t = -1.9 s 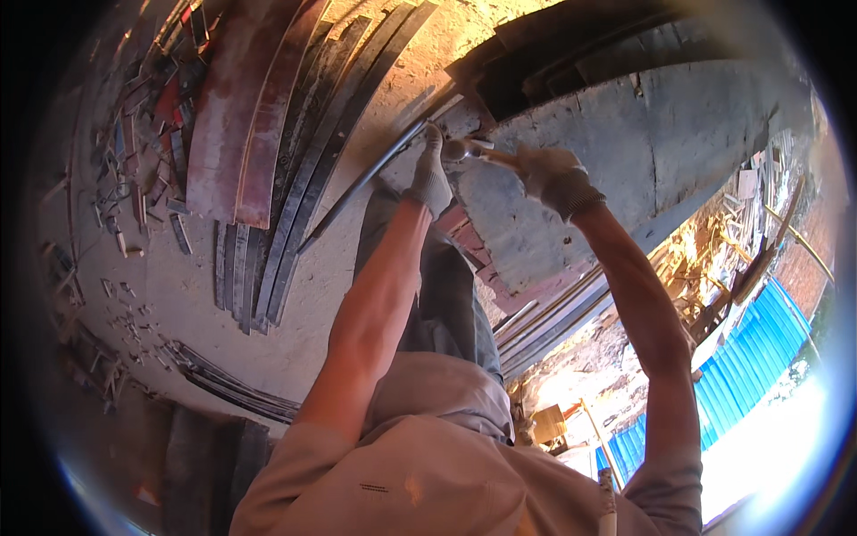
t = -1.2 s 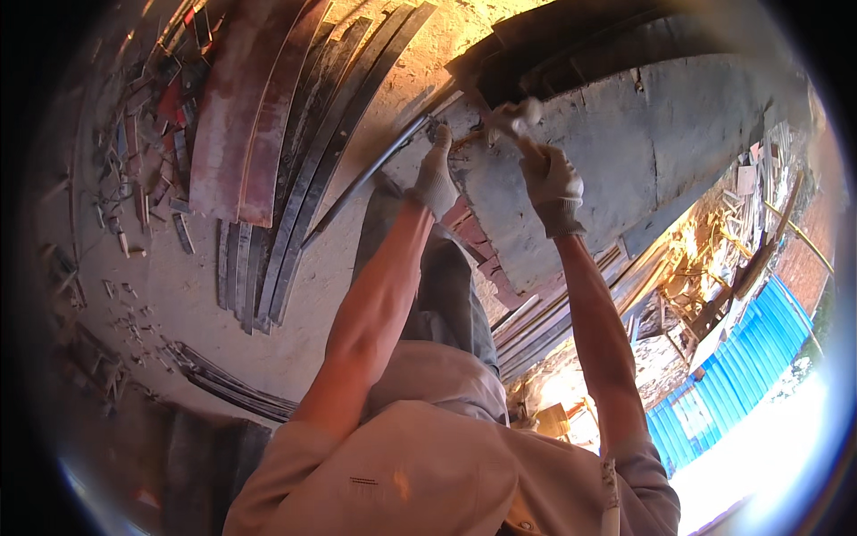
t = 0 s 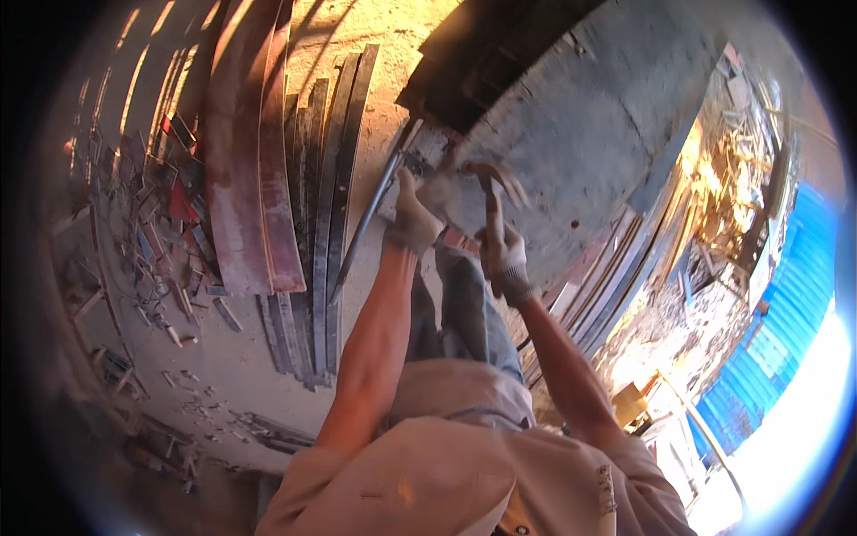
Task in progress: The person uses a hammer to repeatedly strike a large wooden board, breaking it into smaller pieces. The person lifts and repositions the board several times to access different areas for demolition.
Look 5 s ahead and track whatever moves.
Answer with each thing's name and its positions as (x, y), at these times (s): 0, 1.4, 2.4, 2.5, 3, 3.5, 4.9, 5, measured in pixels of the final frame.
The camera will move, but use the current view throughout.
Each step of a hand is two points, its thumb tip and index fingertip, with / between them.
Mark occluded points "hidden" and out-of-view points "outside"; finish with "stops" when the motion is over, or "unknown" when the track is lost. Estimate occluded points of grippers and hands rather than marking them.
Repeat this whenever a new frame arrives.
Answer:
claw hammer with wooden handle: (493, 208) (565, 302) (618, 350) (611, 350) (619, 358) (614, 355) (564, 364) (567, 364)
large dark grey wooden board: (589, 127) (621, 115) (638, 170) (628, 166) (630, 172) (640, 166) (533, 132) (522, 135)
left hand: (405, 168)/(445, 175) (412, 158)/(439, 171) (498, 244)/(504, 218) (505, 259)/(511, 234) (539, 295)/(549, 277) (563, 287)/(577, 278) (389, 315)/(387, 297) (374, 319)/(374, 303)
right hand: (501, 226)/(487, 246) (549, 304)/(543, 300) (606, 352)/(601, 337) (602, 347)/(598, 336) (611, 355)/(604, 336) (603, 349)/(597, 339) (547, 362)/(543, 351) (549, 364)/(547, 354)

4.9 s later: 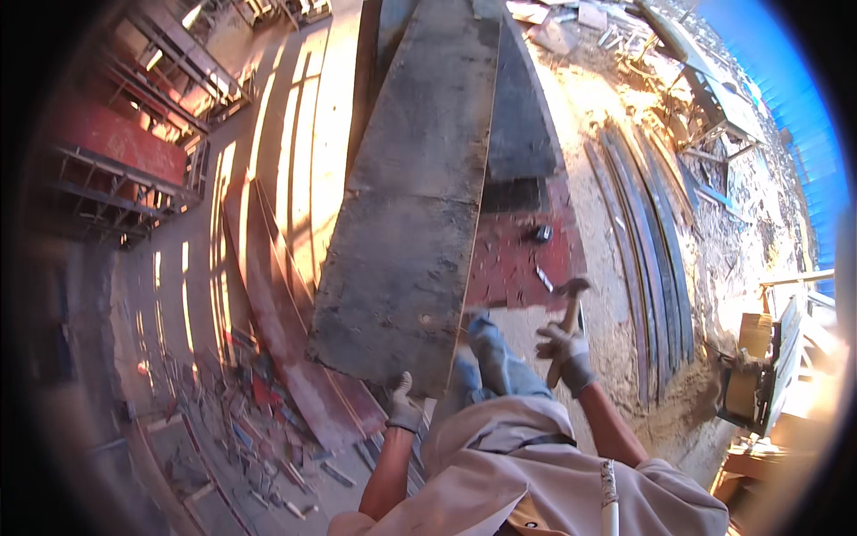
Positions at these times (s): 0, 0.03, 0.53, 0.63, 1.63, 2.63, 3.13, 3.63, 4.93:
claw hammer with wooden handle: (569, 319) (574, 318) (538, 265) (527, 238) (500, 239) (499, 272) (554, 298) (542, 295) (517, 258)
large dark grey wooden board: (415, 194) (414, 201) (394, 266) (392, 260) (428, 185) (415, 229) (416, 233) (416, 238) (402, 268)
left hand: (408, 368)/(407, 360) (402, 378)/(402, 370) (353, 449)/(366, 440) (356, 455)/(366, 446) (318, 401)/(324, 405) (277, 452)/(287, 457) (277, 444)/(289, 451) (279, 445)/(291, 452) (295, 466)/(310, 475)
right hand: (546, 326)/(545, 324) (553, 328)/(553, 325) (525, 268)/(519, 274) (510, 238)/(504, 244) (477, 247)/(475, 255) (486, 268)/(477, 277) (541, 295)/(540, 302) (533, 290)/(533, 300) (509, 250)/(503, 264)

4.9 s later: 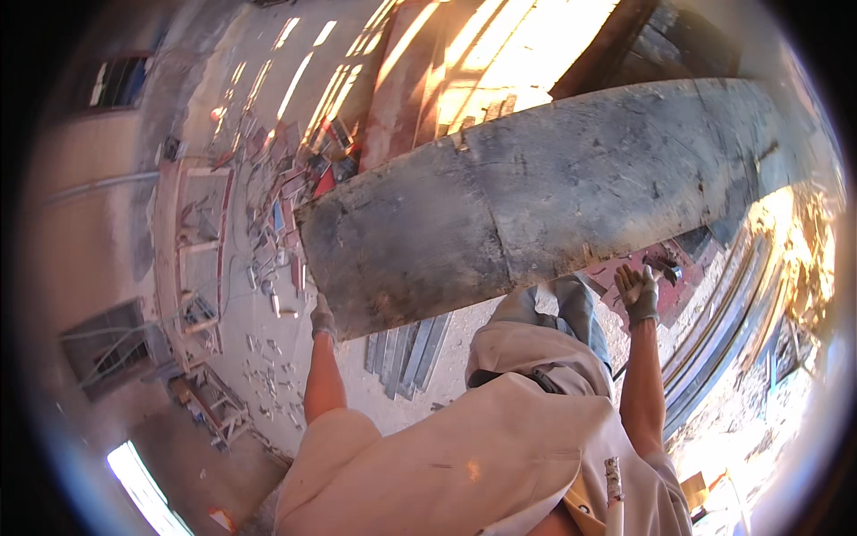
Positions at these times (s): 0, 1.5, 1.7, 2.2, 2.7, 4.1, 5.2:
claw hammer with wooden handle: (648, 276) (695, 286) (678, 269) (699, 248) (658, 296) (593, 313) (623, 67)
large dark grey wooden board: (549, 188) (605, 187) (617, 170) (638, 157) (627, 122) (689, 187) (689, 187)
left hand: (319, 289)/(324, 302) (337, 266)/(337, 273) (368, 248)/(365, 254) (405, 246)/(406, 246) (462, 287)/(465, 288) (345, 262)/(341, 266) (450, 5)/(454, 13)
right hand: (649, 264)/(633, 268) (685, 278)/(681, 283) (679, 256)/(663, 253) (694, 229)/(686, 227) (651, 284)/(643, 295) (583, 319)/(581, 328) (608, 62)/(607, 70)

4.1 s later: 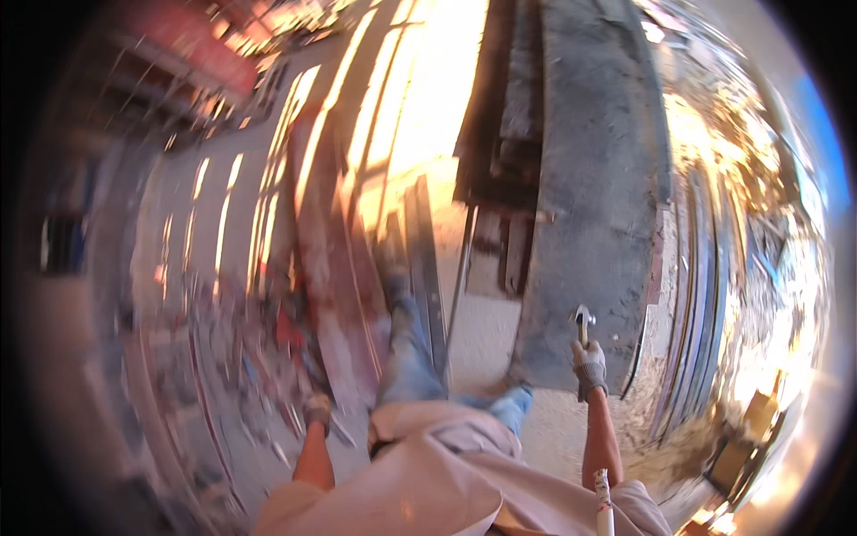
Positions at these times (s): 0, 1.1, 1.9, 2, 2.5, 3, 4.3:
claw hammer with wooden handle: (584, 335) (508, 100) (556, 14) (554, 18) (545, 51) (567, 17) (542, 20)
large dark grey wooden board: (596, 181) (596, 181) (596, 181) (583, 29) (579, 32) (583, 30) (578, 18)
left hand: (331, 395)/(330, 401) (336, 109)/(342, 116) (530, 8)/(529, 30) (536, 10)/(533, 33) (547, 18)/(539, 37) (553, 17)/(546, 38) (548, 8)/(550, 31)
right hand: (578, 345)/(580, 354) (494, 102)/(496, 111) (550, 14)/(557, 23) (550, 17)/(557, 26) (545, 50)/(549, 53) (553, 11)/(550, 16) (532, 12)/(529, 22)

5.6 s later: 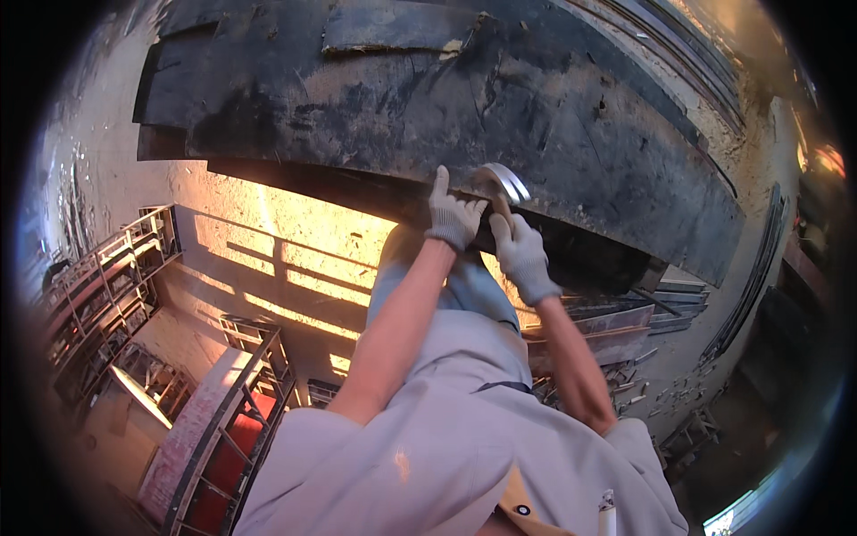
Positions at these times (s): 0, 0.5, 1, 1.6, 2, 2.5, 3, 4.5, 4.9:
claw hammer with wooden handle: (501, 205) (535, 212) (512, 232) (498, 205) (471, 222) (438, 213) (425, 243) (451, 254) (433, 257)
large dark grey wooden board: (449, 100) (440, 110) (439, 109) (417, 139) (428, 147) (399, 151) (400, 147) (399, 157) (397, 155)
left hand: (438, 170)/(468, 173) (466, 201)/(471, 195) (469, 188)/(482, 186) (459, 229)/(467, 221) (474, 236)/(478, 233) (346, 219)/(379, 207) (352, 192)/(381, 196) (359, 193)/(388, 199) (364, 194)/(391, 199)
right hand: (498, 216)/(502, 225) (527, 221)/(517, 237) (504, 240)/(506, 258) (484, 223)/(491, 228) (458, 236)/(466, 240) (422, 227)/(438, 230) (412, 235)/(420, 235) (433, 268)/(446, 270) (425, 263)/(436, 263)

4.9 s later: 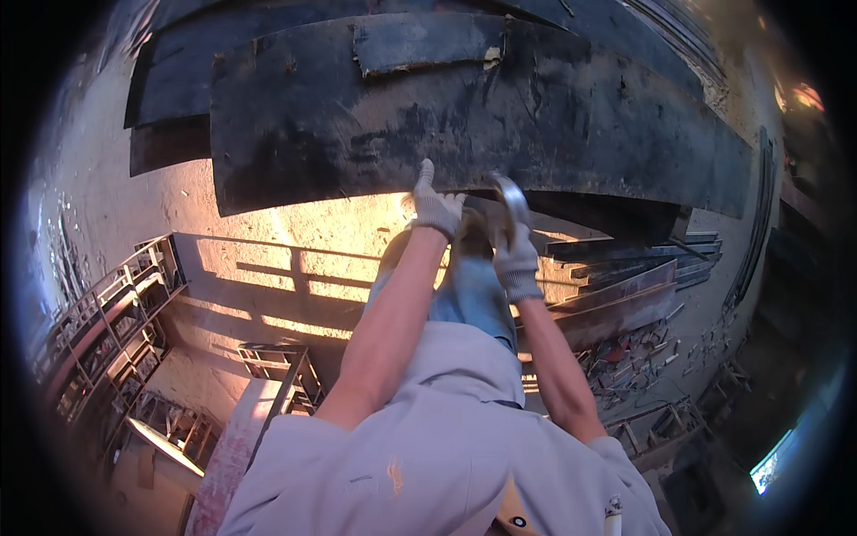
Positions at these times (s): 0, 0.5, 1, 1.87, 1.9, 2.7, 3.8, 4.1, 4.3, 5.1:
claw hammer with wooden handle: (509, 217) (519, 219) (487, 194) (355, 220) (355, 218) (350, 215) (392, 223) (352, 224) (385, 250) (402, 226)
large dark grey wooden board: (469, 107) (467, 108) (430, 101) (407, 105) (407, 106) (392, 106) (408, 111) (409, 113) (401, 115) (381, 115)
left hand: (423, 160)/(443, 169) (423, 167)/(442, 177) (377, 190)/(416, 185) (222, 166)/(249, 168) (225, 165)/(252, 167) (228, 165)/(254, 167) (221, 163)/(251, 165) (224, 167)/(253, 171) (225, 171)/(253, 173) (231, 175)/(257, 178)
right hand: (503, 224)/(512, 224) (513, 226)/(523, 225) (489, 203)/(484, 220) (368, 211)/(356, 230) (364, 210)/(352, 228) (339, 198)/(330, 206) (367, 239)/(372, 244) (344, 241)/(355, 252) (359, 249)/(369, 260) (372, 235)/(379, 251)

